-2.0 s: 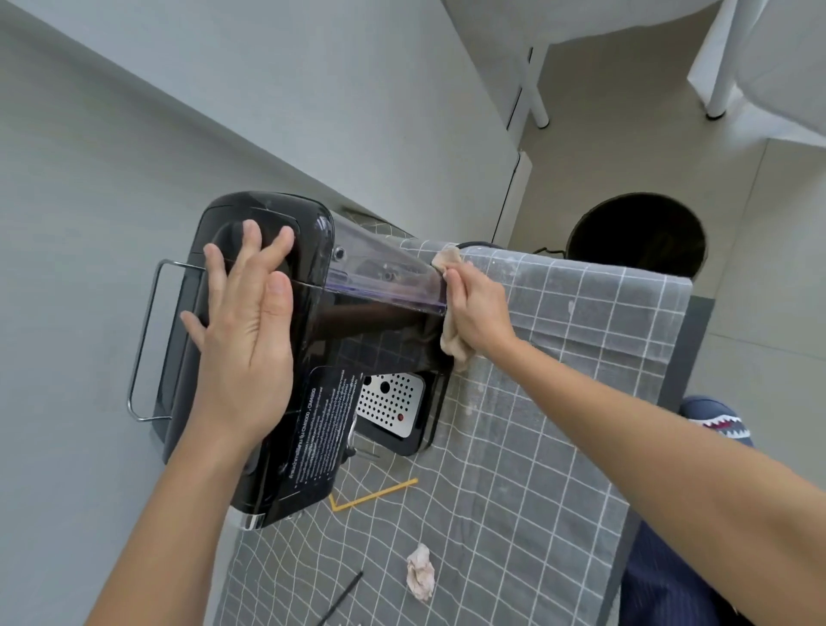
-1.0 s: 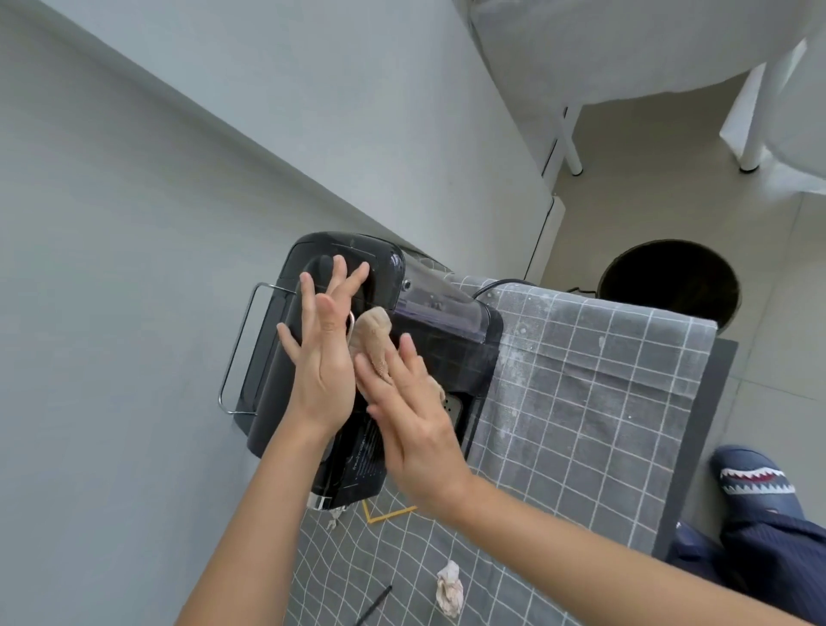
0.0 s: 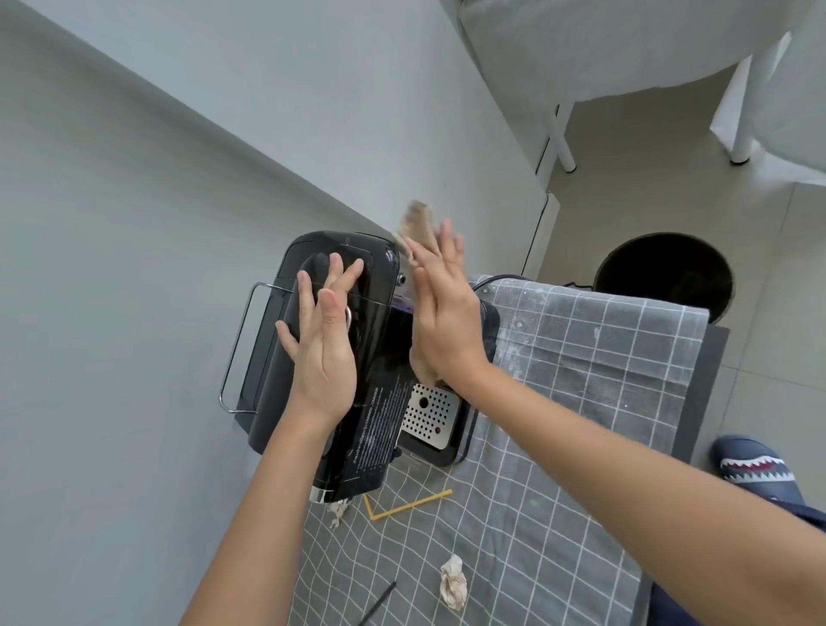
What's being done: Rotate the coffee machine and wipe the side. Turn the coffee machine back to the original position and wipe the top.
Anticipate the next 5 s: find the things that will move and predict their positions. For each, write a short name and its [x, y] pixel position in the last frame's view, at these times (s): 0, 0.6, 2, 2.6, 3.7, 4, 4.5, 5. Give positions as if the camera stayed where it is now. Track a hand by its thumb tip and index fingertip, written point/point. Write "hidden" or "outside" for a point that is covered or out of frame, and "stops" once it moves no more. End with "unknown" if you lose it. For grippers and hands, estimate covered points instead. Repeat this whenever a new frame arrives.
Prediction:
black coffee machine: [364, 361] [366, 362] [373, 358] [364, 367] [335, 390] [327, 378] [304, 371] [323, 357]
beige cloth: [419, 232] [459, 339] [415, 276] [476, 402] [534, 394] stops
left hand: [327, 290]/[366, 257] [341, 290]/[364, 255] [339, 290]/[361, 257] [337, 288]/[359, 254] [219, 345]/[233, 337] [230, 348]/[246, 354] [217, 436]/[226, 426] [250, 424]/[256, 415]
right hand: [416, 270]/[408, 233] [472, 289]/[468, 267] [411, 329]/[411, 288] [488, 354]/[478, 374] [328, 362]/[342, 386] [332, 356]/[332, 390] [275, 256]/[279, 271] [286, 253]/[300, 264]

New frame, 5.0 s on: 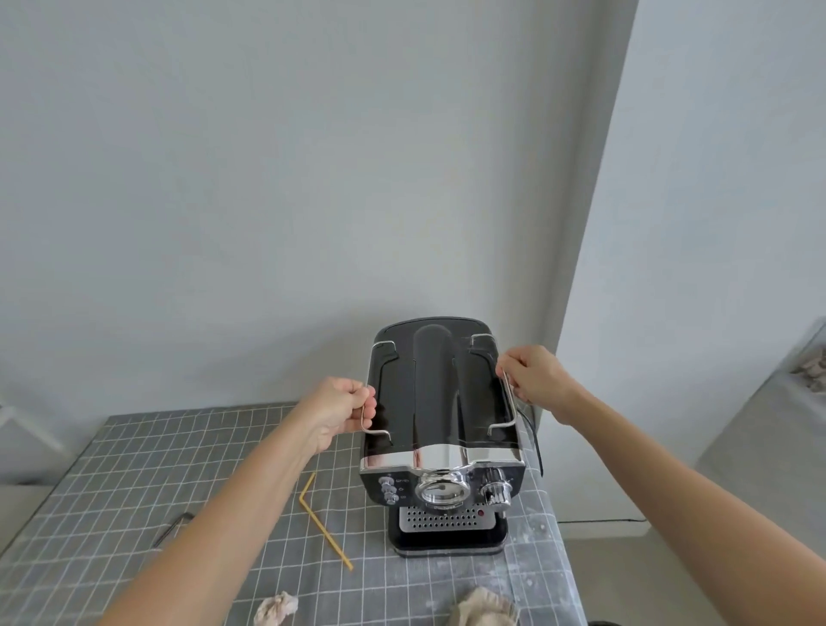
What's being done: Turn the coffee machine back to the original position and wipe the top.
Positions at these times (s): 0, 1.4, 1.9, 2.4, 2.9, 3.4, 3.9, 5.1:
beige cloth: [484, 609] [520, 609] [438, 317] [477, 322] [460, 341] [482, 407] [491, 336] [496, 457]
left hand: [366, 395]/[376, 398] [430, 466]/[437, 426] [431, 468]/[440, 429] [433, 470]/[442, 432] [433, 471]/[434, 431] [432, 473]/[428, 428] [431, 471]/[429, 428] [431, 472]/[420, 428]
right hand: [507, 363]/[507, 383] [487, 586]/[499, 569] [424, 306]/[425, 307] [436, 325]/[437, 333] [440, 355]/[454, 357] [453, 392]/[460, 408] [460, 300]/[475, 322] [478, 466]/[483, 446]

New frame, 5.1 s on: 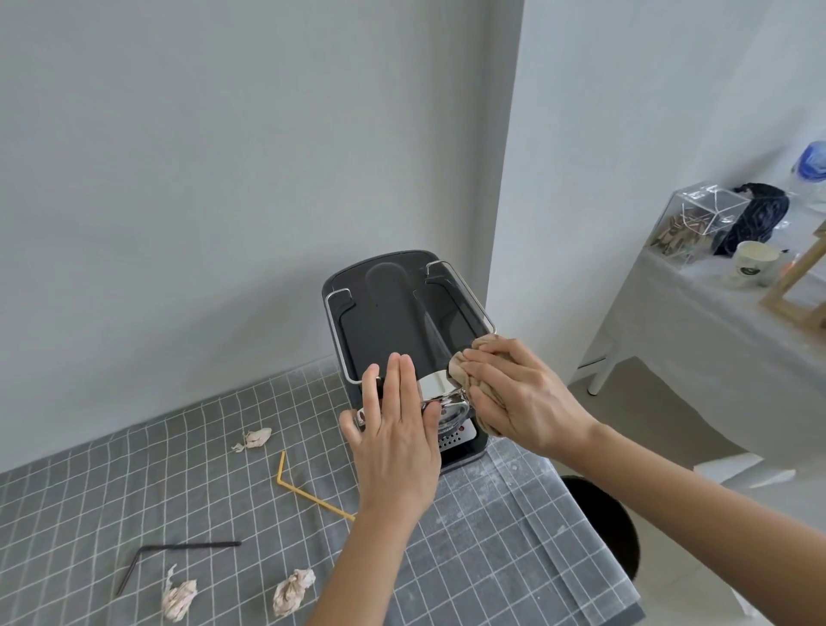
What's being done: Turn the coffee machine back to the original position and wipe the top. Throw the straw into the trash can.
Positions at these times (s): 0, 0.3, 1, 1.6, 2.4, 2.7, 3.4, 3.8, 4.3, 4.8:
beige cloth: [472, 372] [539, 399] [479, 537] [498, 512] stops
yellow bent straw: [310, 497] [310, 497] [310, 497] [310, 497] [289, 491] [257, 469] [254, 458] [482, 542] [674, 486] hidden
black bent straw: [174, 546] [174, 546] [174, 546] [174, 546] [186, 550] [204, 539] [165, 536] [390, 576] [620, 465] hidden
crumpled tissue: [256, 439] [256, 439] [256, 439] [256, 439] [256, 439] [256, 439] [269, 478] [466, 544] [657, 478] hidden
left hand: [430, 400]/[403, 365] [424, 399]/[400, 366] [405, 471]/[386, 426] outside/[156, 609] [186, 555]/[184, 533] [185, 562]/[177, 556] [160, 563]/[176, 568] [389, 563]/[404, 567] [623, 478]/[639, 477] [616, 489]/[601, 469]
right hand: [473, 379]/[470, 361] [536, 377]/[537, 409] [470, 517]/[467, 517] [304, 612]/[266, 589] [303, 504]/[315, 491] [280, 480]/[285, 485] [289, 479]/[273, 471] [473, 551]/[465, 546] [659, 482]/[657, 475] [659, 508]/[661, 495]

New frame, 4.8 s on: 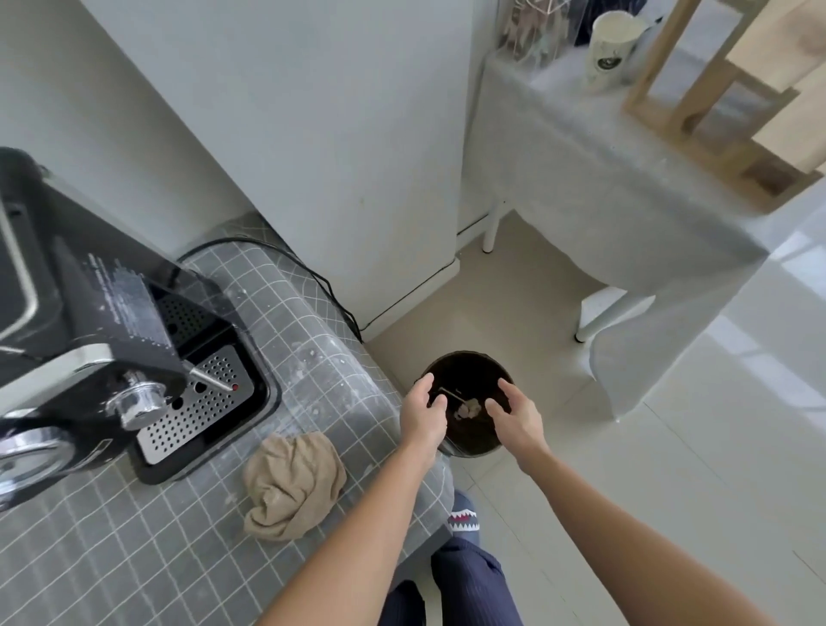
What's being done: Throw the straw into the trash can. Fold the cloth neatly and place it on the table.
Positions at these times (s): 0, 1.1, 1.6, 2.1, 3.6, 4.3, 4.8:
beige cloth: [293, 484] outside outside outside outside [211, 601] [208, 599]
left hand: [439, 398]/[430, 374] outside outside outside outside [103, 618]/[86, 588] [279, 478]/[278, 456]
right hand: [490, 400]/[500, 380] [201, 577]/[213, 562] outside outside outside [295, 493]/[316, 469] [306, 541]/[325, 542]

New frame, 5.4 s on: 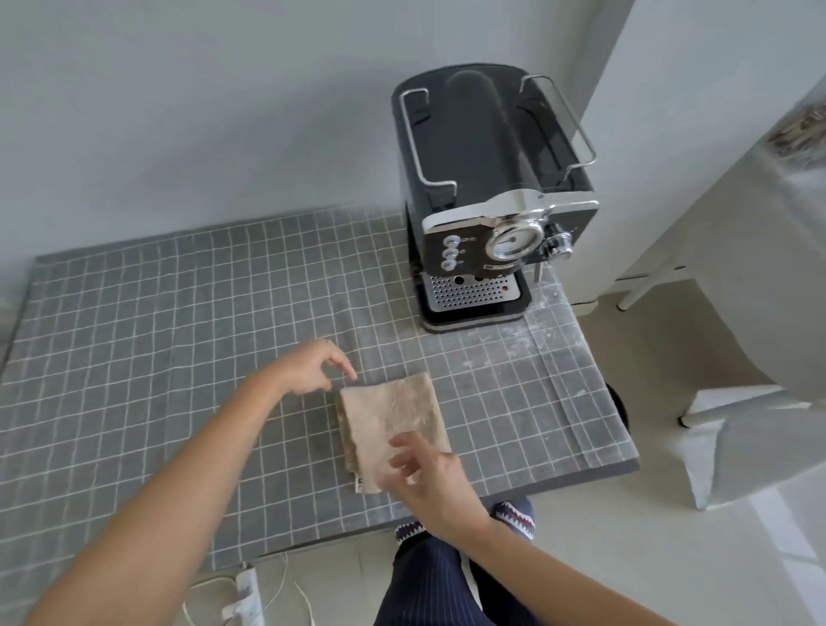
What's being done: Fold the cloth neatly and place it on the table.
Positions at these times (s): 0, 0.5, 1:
beige cloth: [391, 426] [397, 437] [548, 405]
left hand: [327, 387]/[357, 381] [432, 388]/[420, 389] [566, 359]/[566, 354]
right hand: [384, 471]/[393, 445] [446, 457]/[454, 466] [598, 430]/[603, 438]

